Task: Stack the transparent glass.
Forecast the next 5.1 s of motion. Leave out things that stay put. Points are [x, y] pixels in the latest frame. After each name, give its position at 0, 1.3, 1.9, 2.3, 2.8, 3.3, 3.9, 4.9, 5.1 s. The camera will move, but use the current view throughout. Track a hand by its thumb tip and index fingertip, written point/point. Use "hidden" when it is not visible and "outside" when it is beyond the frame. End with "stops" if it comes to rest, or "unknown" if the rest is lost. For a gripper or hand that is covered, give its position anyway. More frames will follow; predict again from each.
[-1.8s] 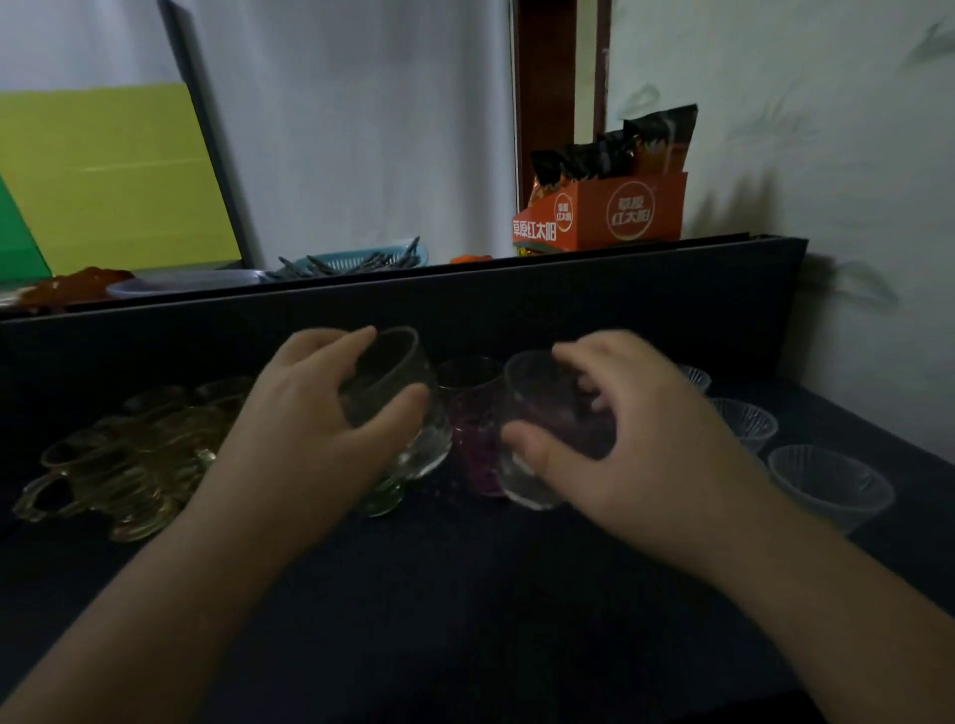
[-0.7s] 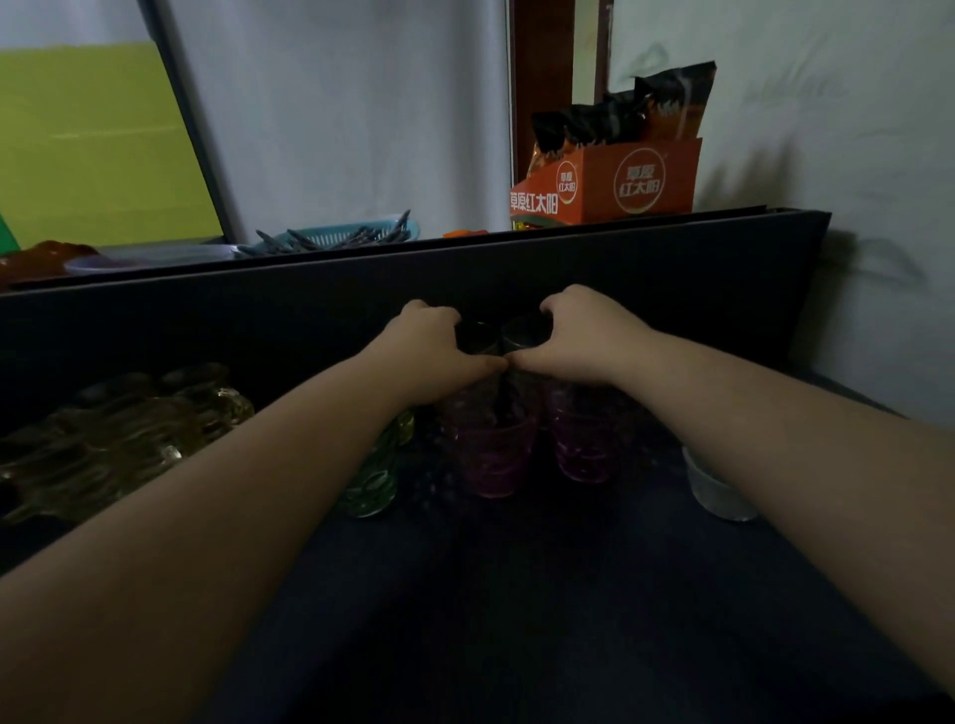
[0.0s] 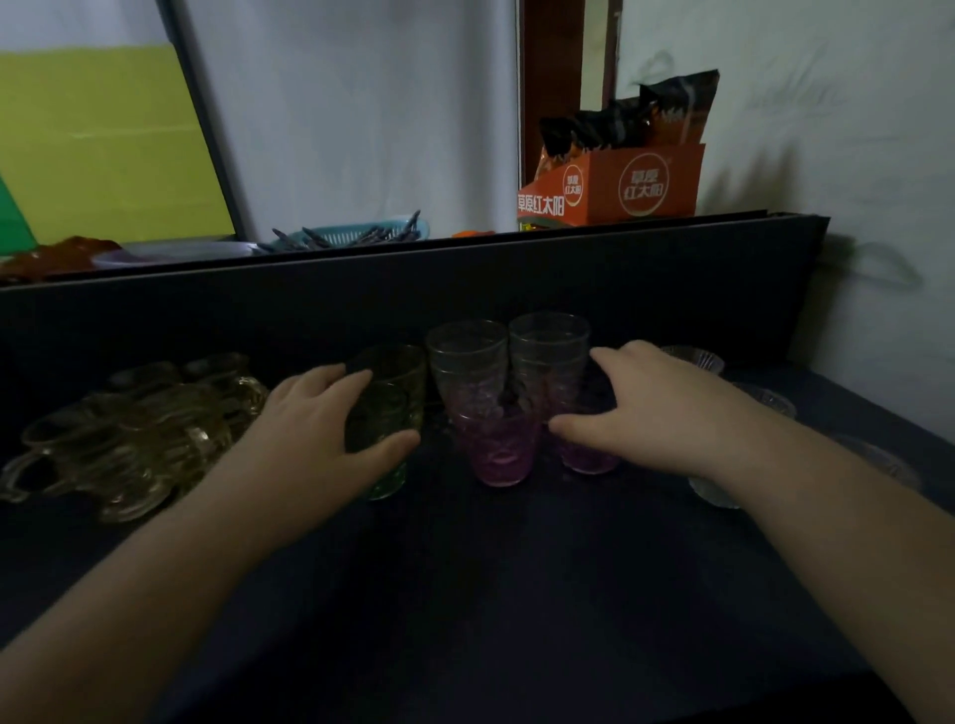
clear glass tumbler: [469, 363] [469, 363] [469, 363] [469, 363] [480, 353] [478, 375] [332, 455] [323, 446] [321, 446]
clear glass tumbler: [472, 396] [472, 396] [472, 396] [472, 396] [489, 385] [489, 413] [345, 498] [330, 482] [330, 486]
green glass tumbler: [376, 440] [365, 304] [375, 368] [362, 385] stops
pink glass tumbler: [588, 425] [482, 330] [477, 405] [529, 414] [552, 398] [560, 399] [459, 301] [348, 337] [346, 340]
pink glass tumbler: [500, 439] [500, 439] [500, 439] [527, 460] [552, 440] [558, 449] [458, 352] [354, 373] [350, 370]
left hand: [419, 436]/[369, 363] [406, 307]/[358, 259] [415, 380]/[349, 330] [473, 378]/[433, 286] [529, 379]/[439, 310] [520, 399]/[461, 335] [380, 503]/[291, 398] [377, 485]/[314, 420] [378, 483]/[313, 404]
right hand: [540, 421]/[569, 385] [439, 342]/[497, 289] [427, 421]/[479, 369] [487, 436]/[530, 365] [507, 428]/[577, 341] [518, 420]/[585, 337] [412, 315]/[480, 237] [307, 360]/[362, 285] [337, 356]/[398, 277]

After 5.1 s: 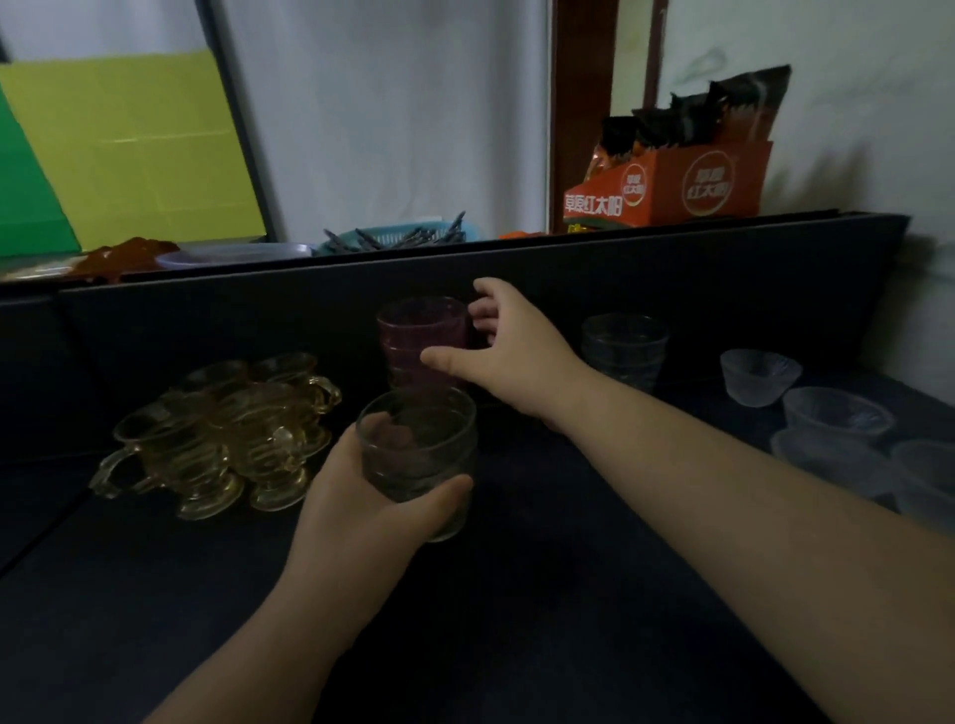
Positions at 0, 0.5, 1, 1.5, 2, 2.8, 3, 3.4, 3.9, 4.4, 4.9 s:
clear glass tumbler: [419, 446] [613, 249] [624, 312] [525, 319] [523, 327] stops
clear glass tumbler: [624, 349] [624, 349] [624, 349] [541, 375] [522, 368] stops
clear glass tumbler: [427, 487] [625, 293] [630, 344] [537, 349] [523, 349] stops
clear glass tumbler: [624, 378] [624, 378] [624, 378] [541, 407] [521, 395] stops
small ribbed clear bowl: [760, 376] [760, 376] [760, 376] [760, 376] [760, 376] [760, 376] [760, 376] [709, 381] [650, 387] [628, 382] [608, 393]
small ribbed clear bowl: [836, 418] [836, 418] [836, 418] [836, 418] [836, 418] [836, 418] [836, 418] [836, 418] [833, 420] [817, 420] [662, 318]
small ribbed clear bowl: [828, 463] [828, 463] [828, 463] [828, 463] [828, 463] [784, 451] [759, 347] [750, 358] [647, 375] [627, 369] [607, 378]
small ribbed clear bowl: [928, 481] [928, 481] [928, 481] [928, 481] [928, 481] outside outside [849, 367] [819, 404] [808, 404] [655, 303]
left hand: [477, 485]/[408, 405] [658, 268]/[608, 243] [666, 324]/[604, 303] [575, 326]/[490, 308] [702, 402]/[557, 361] [843, 466]/[813, 382] [809, 361]/[804, 298] [809, 372]/[804, 341] [685, 389]/[674, 340] [660, 394]/[635, 325] [629, 461]/[587, 357]
right hand: [423, 356]/[475, 278] [776, 473]/[787, 367] [905, 570]/[895, 471] [854, 549]/[845, 447] [898, 553]/[897, 444] [954, 511]/[945, 436] outside [843, 374]/[841, 322] [805, 415]/[802, 369] [787, 427]/[787, 362] [627, 325]/[646, 269]

